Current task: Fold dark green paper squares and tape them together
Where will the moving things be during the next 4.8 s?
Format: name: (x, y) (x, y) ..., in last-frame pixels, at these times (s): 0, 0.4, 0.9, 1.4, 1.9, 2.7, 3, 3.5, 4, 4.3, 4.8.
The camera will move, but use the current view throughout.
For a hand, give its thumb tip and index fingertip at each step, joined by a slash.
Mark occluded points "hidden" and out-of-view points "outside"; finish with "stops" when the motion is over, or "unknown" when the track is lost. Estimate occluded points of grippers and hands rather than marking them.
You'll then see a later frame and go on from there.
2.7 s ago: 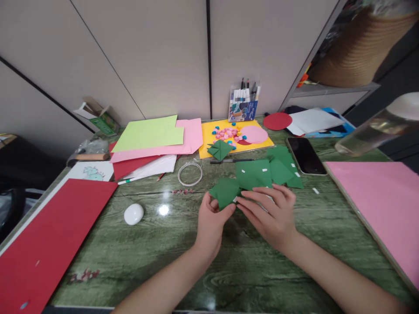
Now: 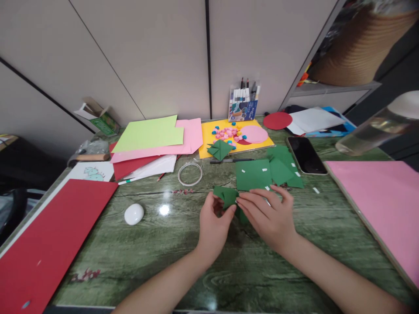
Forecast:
left hand: (235, 206)/(227, 198) (237, 207)/(230, 198) (230, 201)/(222, 193) (232, 204)/(228, 196) (230, 202)/(227, 199) (232, 204)/(230, 202) (232, 203)/(230, 202) (226, 197)/(224, 201) (225, 197)/(225, 195) (232, 201)/(227, 189) (240, 206)/(236, 195)
right hand: (243, 204)/(239, 201) (246, 199)/(245, 200) (273, 179)/(265, 168) (247, 206)/(247, 207) (245, 214)/(240, 213) (245, 220)/(236, 217) (244, 221)/(236, 218) (233, 223)/(227, 215) (240, 215)/(232, 202) (242, 211)/(232, 200) (246, 199)/(248, 189)

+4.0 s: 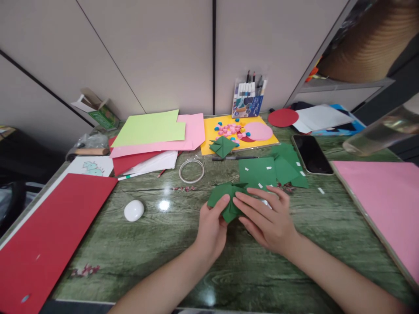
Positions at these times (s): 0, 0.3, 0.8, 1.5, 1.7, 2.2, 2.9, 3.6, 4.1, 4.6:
folded dark green paper assembly: (227, 198) (225, 194) (237, 194) (236, 199) (236, 201) (239, 198) (237, 197) (238, 190) (239, 182) (239, 182)
left hand: (228, 196)/(228, 194) (236, 200)/(231, 187) (244, 206)/(240, 194) (239, 203)/(234, 193) (241, 204)/(235, 193) (239, 201)/(235, 190) (234, 196)/(230, 191) (242, 201)/(230, 198) (219, 184)/(209, 175) (203, 179)/(203, 180)
right hand: (244, 215)/(236, 202) (246, 211)/(236, 200) (250, 198)/(253, 189) (254, 197)/(252, 196) (255, 196)/(254, 196) (258, 192)/(256, 191) (261, 190)/(259, 189) (264, 188)/(262, 188) stops

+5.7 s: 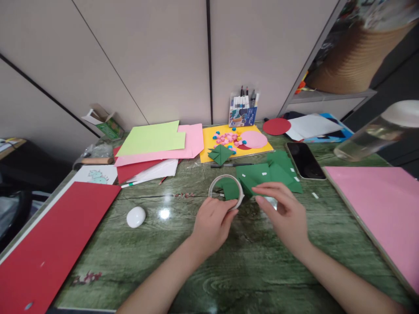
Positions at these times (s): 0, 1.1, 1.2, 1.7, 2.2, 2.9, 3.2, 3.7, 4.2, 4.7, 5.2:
folded dark green paper assembly: (231, 187) (231, 187) (231, 187) (240, 194) (232, 203) (223, 202) (223, 202) (221, 203) (218, 197) stops
thin white tape roll: (226, 192) (230, 198) (210, 181) (187, 177) stops
left hand: (234, 212)/(237, 205) (235, 218)/(242, 214) (220, 198)/(223, 194) (222, 194)/(220, 195) (233, 207)/(233, 201) (235, 208)/(231, 201) (234, 208)/(231, 202) (228, 204)/(226, 200) (223, 200)/(222, 199) (219, 200)/(217, 202) (219, 200)/(218, 202)
right hand: (258, 199)/(252, 192) (264, 187)/(263, 180) (257, 190)/(261, 171) (258, 190)/(257, 171) (261, 199)/(260, 200) (255, 211)/(257, 219) (251, 215)/(252, 224) (248, 215)/(246, 220) (241, 229)/(232, 203) (236, 232)/(227, 200) (235, 232)/(228, 199)

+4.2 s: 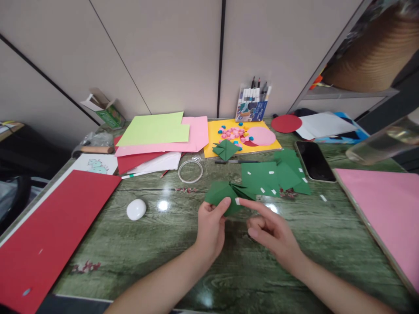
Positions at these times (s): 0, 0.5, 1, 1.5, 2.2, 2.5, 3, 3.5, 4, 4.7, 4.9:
folded dark green paper assembly: (227, 195) (223, 194) (224, 193) (224, 194) (226, 194) (226, 193) (226, 192) (228, 195) (225, 198) (231, 203) (235, 203)
left hand: (230, 198)/(228, 197) (226, 198)/(223, 200) (226, 198)/(225, 200) (227, 199)/(226, 199) (229, 199)/(227, 199) (230, 200)/(226, 195) (230, 198)/(221, 191) (231, 198)/(223, 191) (228, 197)/(218, 189) (237, 204)/(228, 194) (240, 205)/(233, 197)
right hand: (248, 229)/(239, 202) (242, 232)/(233, 198) (241, 232)/(234, 197) (240, 230)/(232, 197) (243, 226)/(234, 199) (240, 226)/(234, 198) (242, 223)/(234, 199) (243, 222)/(238, 201) (240, 232)/(230, 215) (245, 254)/(232, 243) (245, 254)/(232, 246)

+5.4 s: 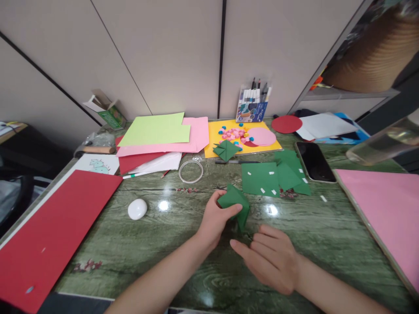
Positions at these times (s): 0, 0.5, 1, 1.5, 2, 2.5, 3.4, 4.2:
folded dark green paper assembly: (235, 204) (235, 203) (235, 196) (242, 196) (241, 206) stops
left hand: (241, 206)/(231, 197) (242, 204)/(231, 193) (236, 201)/(226, 190) (242, 207)/(234, 204) (240, 207)/(231, 202) stops
right hand: (245, 253)/(233, 244) (245, 253)/(233, 243) (250, 222)/(243, 215) (249, 207)/(249, 203) (250, 207)/(247, 204) (253, 211)/(246, 206) stops

